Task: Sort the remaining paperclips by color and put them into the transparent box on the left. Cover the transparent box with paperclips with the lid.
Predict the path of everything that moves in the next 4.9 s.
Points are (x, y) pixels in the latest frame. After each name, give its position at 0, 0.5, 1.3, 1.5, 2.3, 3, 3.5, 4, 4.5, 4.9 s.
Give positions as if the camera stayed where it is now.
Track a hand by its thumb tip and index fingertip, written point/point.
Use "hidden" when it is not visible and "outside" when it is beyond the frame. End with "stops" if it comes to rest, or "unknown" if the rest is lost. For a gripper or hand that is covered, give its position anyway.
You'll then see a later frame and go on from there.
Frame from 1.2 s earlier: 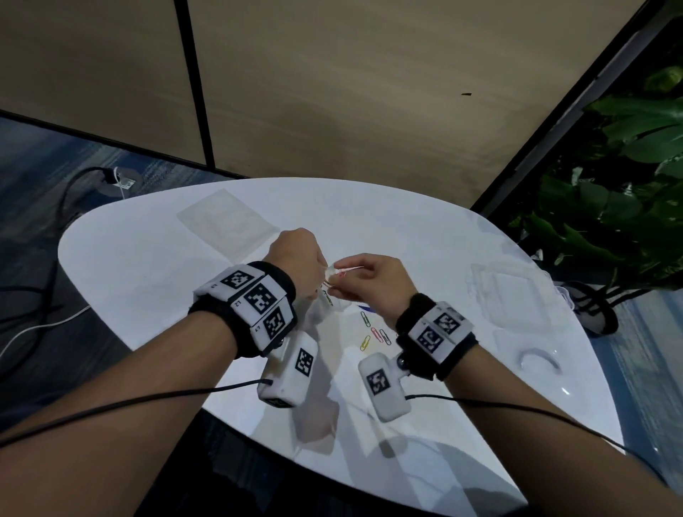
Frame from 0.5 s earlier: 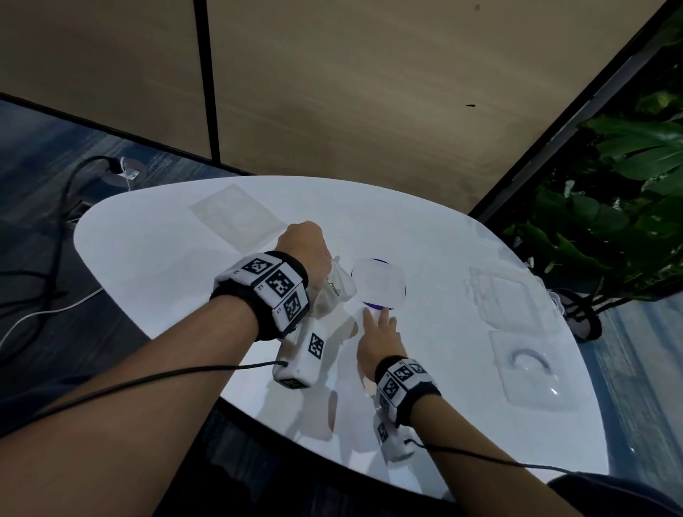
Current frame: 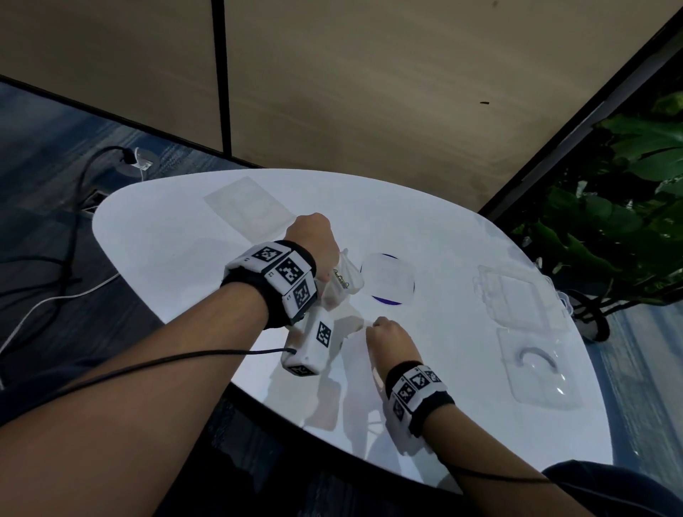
small clear bag of colored paperclips: (340, 282) (344, 283) (356, 281) (346, 288) (352, 286) (370, 306) (371, 317) (376, 301) (403, 292) (403, 292)
flat translucent plastic sheet: (249, 209) (249, 209) (249, 209) (249, 209) (249, 209) (249, 209) (249, 209) (249, 209) (249, 209) (304, 219)
transparent plastic box: (514, 300) (514, 300) (514, 300) (514, 300) (514, 300) (514, 300) (514, 300) (514, 300) (517, 294) (472, 296)
small bunch of colored paperclips: hidden (376, 329) (371, 261) (345, 270) hidden hidden hidden hidden hidden hidden
left hand: (328, 260)/(331, 252) (329, 248)/(333, 251) (338, 254)/(341, 259) (336, 254)/(343, 261) (338, 254)/(344, 261) (353, 261)/(360, 278) (376, 276)/(373, 280) (343, 250)/(340, 253) (286, 251)/(283, 234) (299, 241)/(303, 229)
right hand: (390, 377)/(380, 363) (382, 346)/(376, 335) (374, 274)/(375, 265) (349, 273)/(349, 264) (384, 344)/(381, 335) (373, 295)/(367, 275) (365, 286)/(364, 299) (395, 283)/(393, 295) (493, 317)/(494, 312) (446, 324)/(444, 323)

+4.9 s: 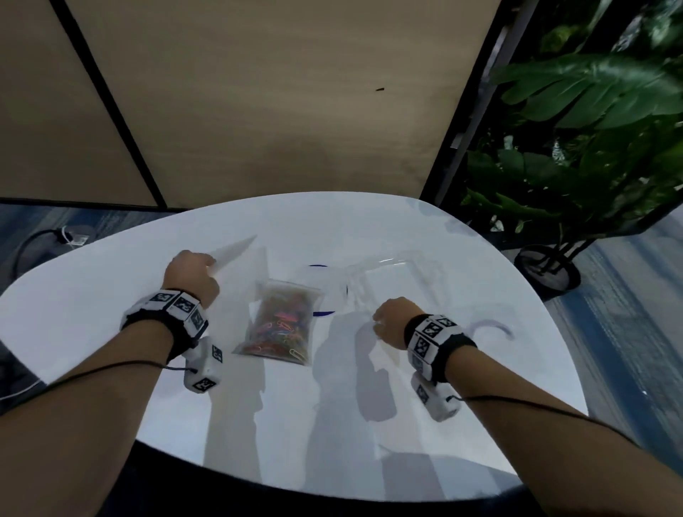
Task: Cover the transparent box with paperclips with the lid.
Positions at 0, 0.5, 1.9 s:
flat translucent plastic sheet: (226, 254) (354, 287) hidden
transparent plastic box: (397, 286) (366, 328) (366, 328)
transparent lid with curved handle: (492, 336) hidden (364, 306)
left hand: (202, 280)/(210, 266) (359, 298)/(376, 291) (335, 309)/(318, 294)
right hand: (377, 322)/(381, 320) (451, 322)/(463, 304) (393, 295)/(403, 286)

